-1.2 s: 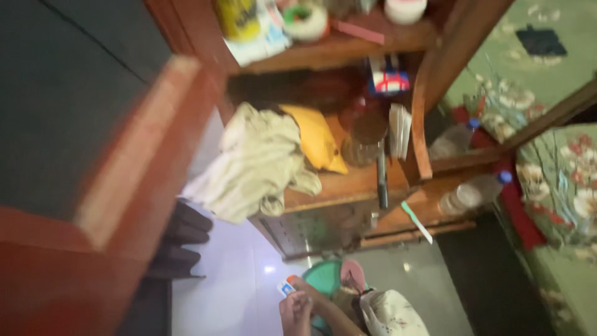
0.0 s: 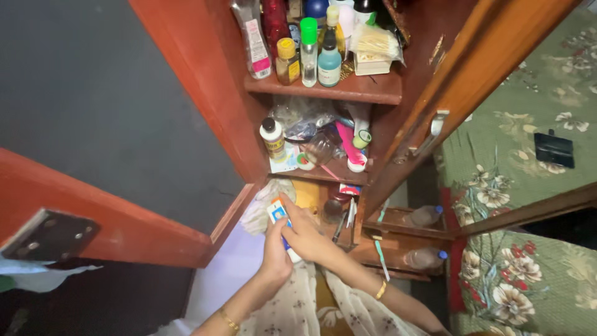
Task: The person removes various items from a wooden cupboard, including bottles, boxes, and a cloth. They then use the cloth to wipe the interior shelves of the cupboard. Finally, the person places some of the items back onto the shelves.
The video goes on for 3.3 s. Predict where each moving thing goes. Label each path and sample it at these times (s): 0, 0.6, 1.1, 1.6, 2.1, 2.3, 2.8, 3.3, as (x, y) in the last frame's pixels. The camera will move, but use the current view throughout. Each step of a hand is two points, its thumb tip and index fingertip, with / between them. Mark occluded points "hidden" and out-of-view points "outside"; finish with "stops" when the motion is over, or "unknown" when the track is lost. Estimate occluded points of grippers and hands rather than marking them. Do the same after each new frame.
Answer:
white and blue tube: (282, 224) (275, 208) (285, 210) (279, 204) (254, 191) (247, 194) (247, 238) (241, 244)
clear green bottle with orange cap: (289, 213) (286, 200) (294, 200) (290, 191) (278, 176) (268, 180) (254, 223) (245, 226)
left hand: (282, 220)/(280, 203) (277, 201)/(278, 186) (285, 199)/(289, 187) (273, 190)/(286, 177) (251, 176)/(265, 159) (243, 179)/(255, 160) (250, 209)/(253, 192) (241, 218)/(247, 204)
right hand: (285, 228)/(286, 194) (282, 220)/(285, 186) (289, 220)/(292, 186) (313, 203)/(299, 193) (288, 199)/(291, 158) (280, 204)/(279, 167) (330, 166)/(334, 157) (311, 143)/(327, 135)

